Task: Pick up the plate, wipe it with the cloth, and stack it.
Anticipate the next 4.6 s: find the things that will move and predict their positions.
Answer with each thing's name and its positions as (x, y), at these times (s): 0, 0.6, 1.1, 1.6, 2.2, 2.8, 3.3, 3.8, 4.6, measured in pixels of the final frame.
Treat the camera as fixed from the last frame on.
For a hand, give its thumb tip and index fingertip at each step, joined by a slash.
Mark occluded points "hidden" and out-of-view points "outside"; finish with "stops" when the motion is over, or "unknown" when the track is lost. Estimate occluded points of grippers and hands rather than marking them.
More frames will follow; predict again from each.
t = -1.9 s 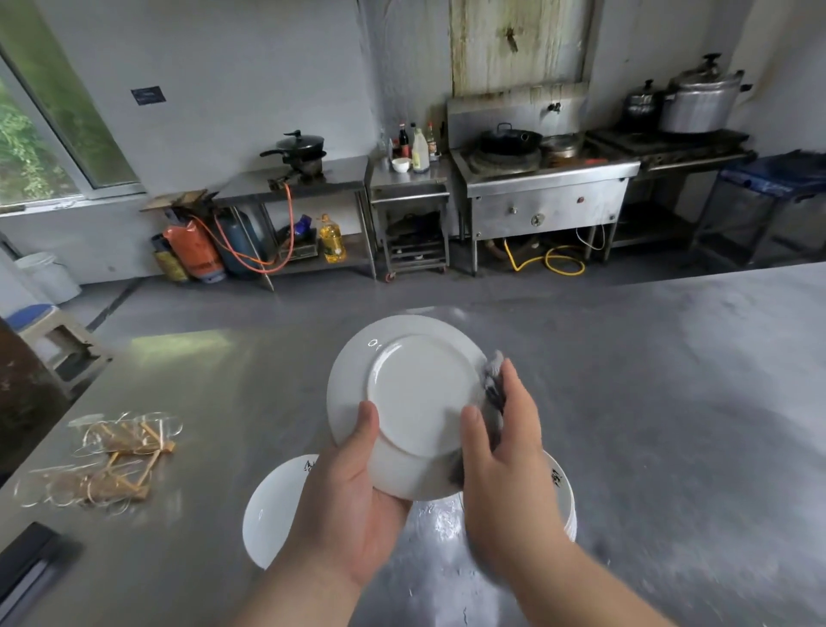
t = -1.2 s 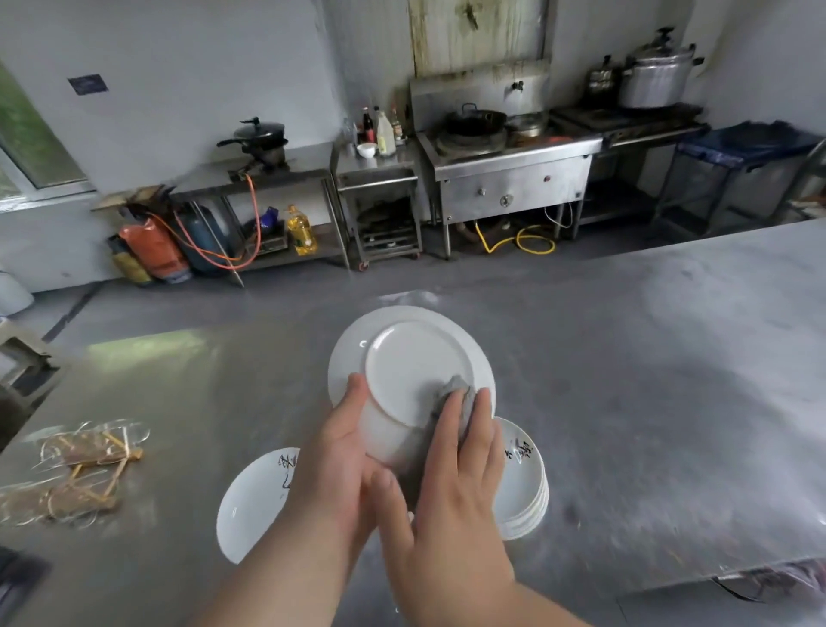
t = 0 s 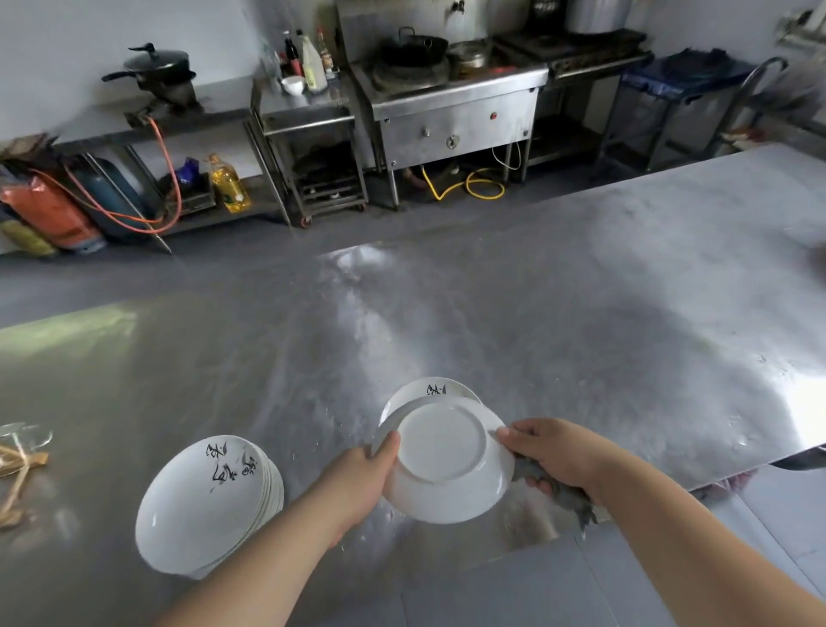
white plate with calligraphy: (444, 458) (442, 426) (440, 431) (427, 429) stops
white plate with calligraphy: (201, 504) (201, 504) (201, 504) (201, 504) (201, 504) (199, 504) (58, 448) outside outside
gray cloth: (555, 482) (511, 423) (496, 411) (460, 391) (273, 459) (275, 489) (177, 444) outside outside
left hand: (394, 428)/(392, 468) (389, 410)/(390, 408) (393, 416)/(390, 403) (326, 413)/(318, 415) (147, 521)/(130, 526) (155, 511)/(137, 531) (9, 483)/(28, 448) outside outside
right hand: (495, 428)/(509, 461) (504, 382)/(488, 396) (492, 418)/(485, 396) (447, 397)/(450, 379) (252, 474)/(263, 453) (261, 477)/(263, 476) (176, 398)/(162, 394) outside/(0, 391) outside

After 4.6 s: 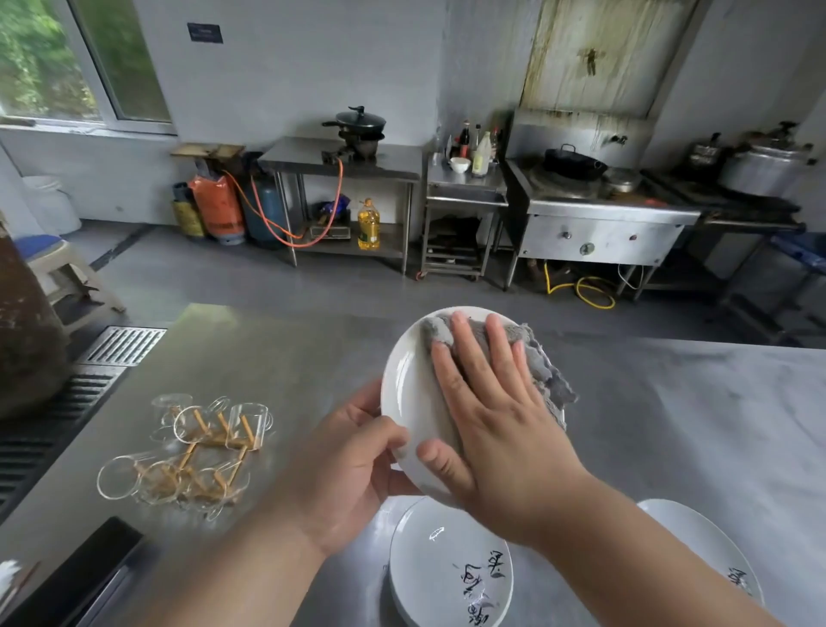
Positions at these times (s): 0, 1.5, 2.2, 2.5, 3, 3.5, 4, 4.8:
white plate with calligraphy: (467, 403) (483, 457) (477, 476) (460, 460) (458, 435) (484, 422) (458, 417) (461, 396)
gray cloth: (510, 359) (526, 384) (503, 392) (521, 464) (495, 477) (552, 438) (515, 445) (517, 406)
left hand: (410, 438)/(439, 381) (438, 497)/(459, 419) (423, 511)/(455, 441) (409, 509)/(433, 436) (414, 479)/(427, 411) (444, 485)/(459, 403) (408, 456)/(436, 412) (439, 460)/(446, 389)
right hand: (412, 443)/(433, 340) (448, 473)/(475, 368) (443, 509)/(443, 391) (453, 568)/(475, 455) (468, 545)/(487, 447) (570, 458)/(551, 396) (478, 528)/(487, 442) (498, 440)/(513, 373)

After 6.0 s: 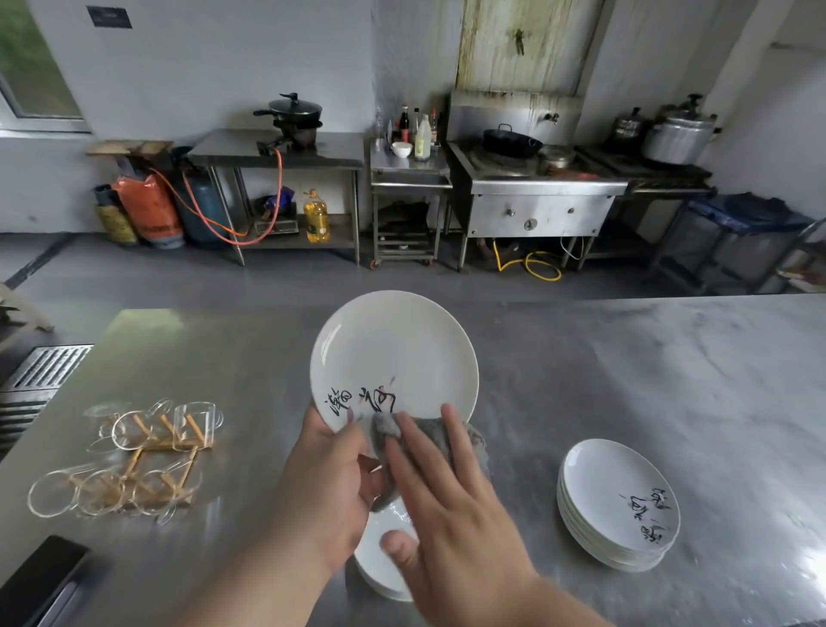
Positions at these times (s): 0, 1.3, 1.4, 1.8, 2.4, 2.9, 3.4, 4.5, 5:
white plate with calligraphy: (394, 372) (410, 453) (414, 443) (411, 440) (390, 418) (418, 451) (408, 435) (430, 448) (428, 427)
gray cloth: (426, 446) (513, 445) (463, 408) (444, 372) (423, 433) (404, 343) (424, 334) (449, 345) (489, 358)
left hand: (375, 422)/(372, 375) (351, 424)/(383, 403) (364, 423)/(395, 401) (363, 423)/(389, 389) (358, 409)/(388, 387) (394, 439)/(419, 402) (371, 423)/(399, 387) (383, 413)/(414, 398) (403, 465)/(422, 418)
right hand: (382, 507)/(394, 446) (523, 409)/(507, 364) (477, 440)/(457, 365) (424, 468)/(417, 369) (376, 542)/(388, 425) (411, 409)/(398, 336) (422, 412)/(419, 331) (449, 383)/(444, 327) (498, 381)/(492, 336)

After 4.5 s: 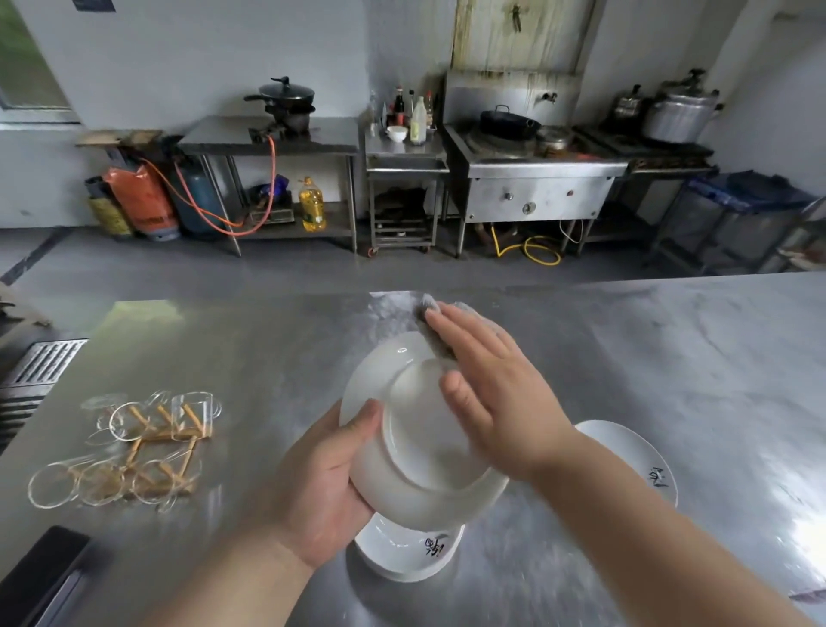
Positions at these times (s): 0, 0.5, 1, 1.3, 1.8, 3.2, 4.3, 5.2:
white plate with calligraphy: (426, 430) (423, 407) (376, 390) (381, 383) (397, 365) (706, 426) (638, 459) (627, 463)
white plate with calligraphy: (408, 542) (408, 542) (408, 542) (408, 542) (408, 542) (408, 542) (408, 542) (410, 506)
gray cloth: (443, 326) (484, 339) (440, 346) (436, 323) (454, 361) (755, 488) (696, 498) (472, 531)
left hand: (377, 396)/(409, 381) (396, 446)/(417, 401) (320, 366)/(367, 352) (321, 368)/(367, 351) (362, 365)/(398, 358) (630, 389)/(616, 448) (567, 447)/(548, 445) (348, 511)/(337, 539)
right hand: (442, 364)/(438, 308) (492, 361)/(487, 316) (433, 397)/(434, 336) (438, 361)/(438, 301) (433, 418)/(454, 341) (737, 421)/(717, 457) (675, 457)/(688, 470) (458, 489)/(469, 501)

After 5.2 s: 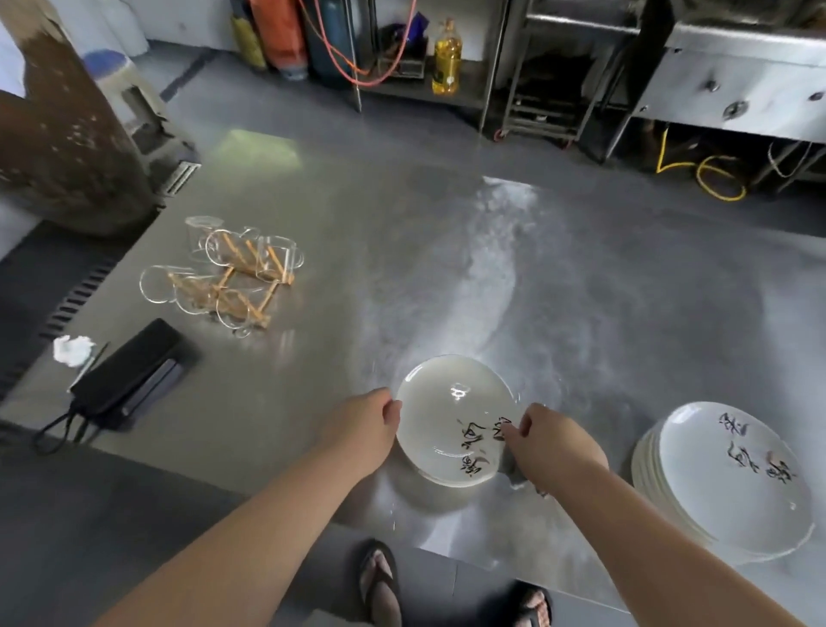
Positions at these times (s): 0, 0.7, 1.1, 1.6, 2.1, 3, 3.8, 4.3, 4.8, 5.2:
white plate with calligraphy: (457, 420) (503, 320) (574, 198) (786, 197) outside outside outside outside outside outside
gray cloth: (515, 469) (582, 392) outside (825, 184) outside outside outside outside outside outside
left hand: (394, 400)/(377, 421) (432, 325)/(435, 308) (483, 251)/(504, 179) (682, 259)/(714, 141) (753, 321)/outside outside outside (822, 351)/outside outside outside
right hand: (514, 424)/(522, 439) (586, 347)/(586, 370) (822, 251)/outside (713, 312)/(812, 173) (820, 354)/outside outside outside/(798, 301) outside/(801, 306) outside outside

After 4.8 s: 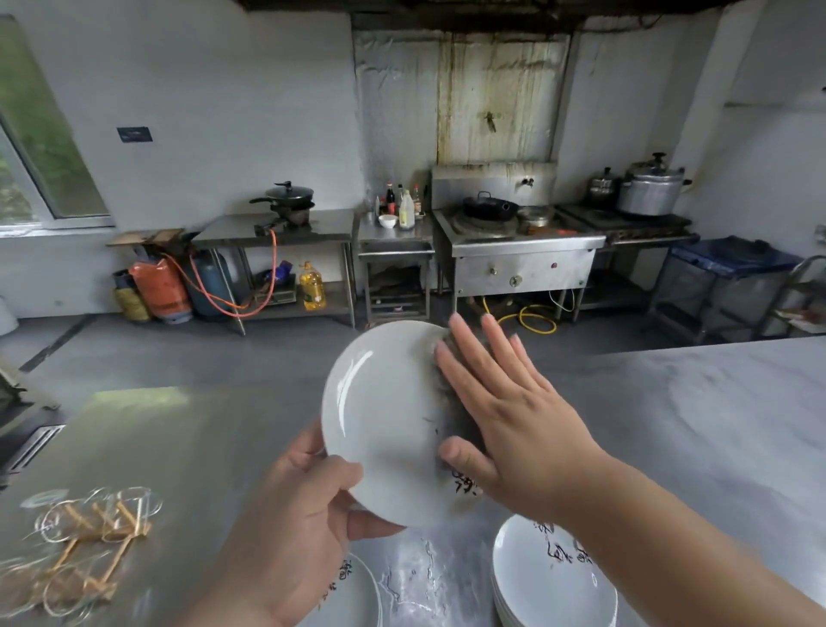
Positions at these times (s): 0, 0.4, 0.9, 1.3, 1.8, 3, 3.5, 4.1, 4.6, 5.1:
white plate with calligraphy: (413, 423) (403, 400) (425, 410) (424, 439) (416, 415) (411, 403) (409, 407) (404, 430) (417, 447) (415, 419)
gray cloth: (454, 388) (457, 395) (487, 406) (501, 424) (476, 432) (474, 412) (480, 428) (474, 483) (497, 444) (382, 452)
left hand: (367, 487)/(392, 418) (370, 463)/(379, 393) (406, 485)/(399, 395) (366, 455)/(400, 419) (394, 473)/(407, 412) (405, 448)/(406, 389) (410, 463)/(406, 390) (381, 418)/(393, 408) (390, 474)/(393, 444) (372, 422)/(399, 400)
right hand: (430, 444)/(439, 346) (437, 427)/(449, 334) (475, 399)/(474, 351) (486, 426)/(474, 377) (442, 475)/(463, 392) (465, 419)/(474, 363) (467, 450)/(477, 382) (461, 453)/(460, 460) (491, 397)/(478, 384) (377, 520)/(376, 421)

